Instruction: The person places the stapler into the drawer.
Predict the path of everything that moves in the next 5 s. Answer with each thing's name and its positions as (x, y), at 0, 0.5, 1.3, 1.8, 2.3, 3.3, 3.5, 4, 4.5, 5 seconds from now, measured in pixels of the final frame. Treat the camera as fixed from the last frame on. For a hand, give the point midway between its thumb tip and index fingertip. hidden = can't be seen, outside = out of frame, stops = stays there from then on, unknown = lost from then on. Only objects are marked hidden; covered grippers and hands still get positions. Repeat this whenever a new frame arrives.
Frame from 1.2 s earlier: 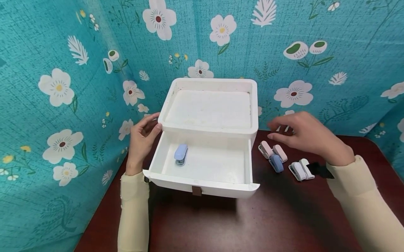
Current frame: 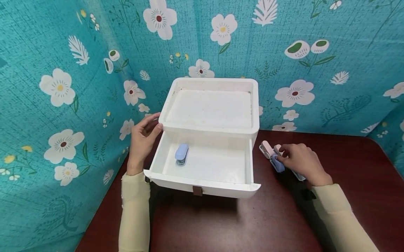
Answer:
blue mini stapler: (277, 163) (275, 163) (275, 161) (276, 159) (278, 155) (283, 142) (284, 141) (283, 133) (279, 130) (269, 127)
right hand: (281, 155) (279, 159) (280, 159) (281, 157) (282, 154) (287, 142) (287, 140) (289, 133) (284, 130) (275, 128)

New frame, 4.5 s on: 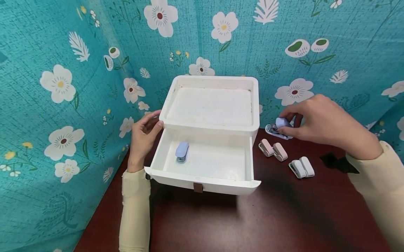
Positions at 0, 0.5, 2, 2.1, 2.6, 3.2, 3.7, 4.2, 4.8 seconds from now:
blue mini stapler: (280, 127) (269, 125) (214, 138) (212, 139) (209, 149) (213, 156) (214, 156) (214, 155) (216, 150)
right hand: (284, 128) (276, 126) (230, 137) (227, 136) (220, 146) (218, 151) (217, 153) (218, 153) (222, 154)

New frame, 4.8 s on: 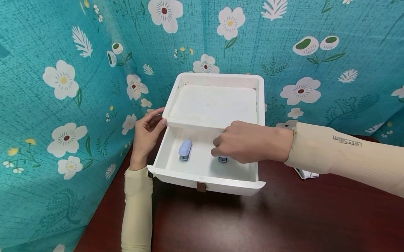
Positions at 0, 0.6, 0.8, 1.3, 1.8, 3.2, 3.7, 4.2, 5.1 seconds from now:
white drawer with brown tab: (206, 165) (206, 165) (206, 165) (206, 165) (206, 165) (208, 158) (209, 152) (210, 143) (212, 138)
left hand: (168, 114) (167, 114) (165, 115) (158, 129) (157, 154) (161, 161) (165, 149) (169, 135) (172, 127)
right hand: (226, 154) (238, 153) (243, 156) (257, 167) (263, 183) (261, 179) (259, 166) (260, 150) (261, 141)

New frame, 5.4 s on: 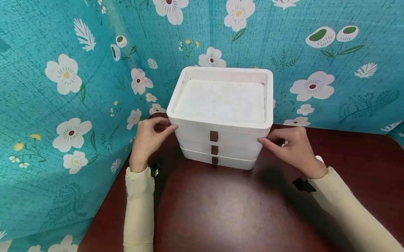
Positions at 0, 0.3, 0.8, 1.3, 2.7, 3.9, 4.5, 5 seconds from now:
white drawer with brown tab: (217, 150) (217, 150) (217, 150) (217, 150) (216, 151) (213, 169) (214, 174) (213, 174)
left hand: (177, 123) (177, 120) (173, 112) stops
right hand: (265, 142) (260, 149) (238, 158) (224, 157) (217, 162) (209, 197) (211, 206) (209, 207)

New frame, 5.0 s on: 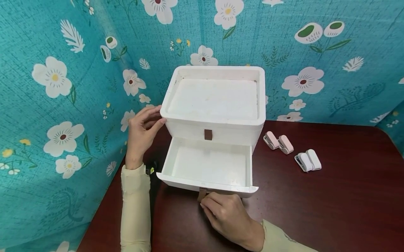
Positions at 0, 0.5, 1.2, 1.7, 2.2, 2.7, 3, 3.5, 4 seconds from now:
right hand: (205, 205) (207, 206) (235, 178) (267, 145) (278, 131) (280, 130) (278, 129) (275, 129) (274, 133)

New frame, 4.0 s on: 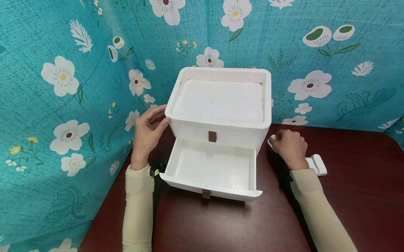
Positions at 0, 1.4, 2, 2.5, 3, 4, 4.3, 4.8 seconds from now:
pink mini stapler: (273, 141) (271, 142) (277, 142) (282, 144) (282, 146) (245, 150) (233, 152) (213, 160)
right hand: (278, 136) (278, 135) (283, 137) (287, 139) (288, 143) (256, 148) (244, 150) (224, 158)

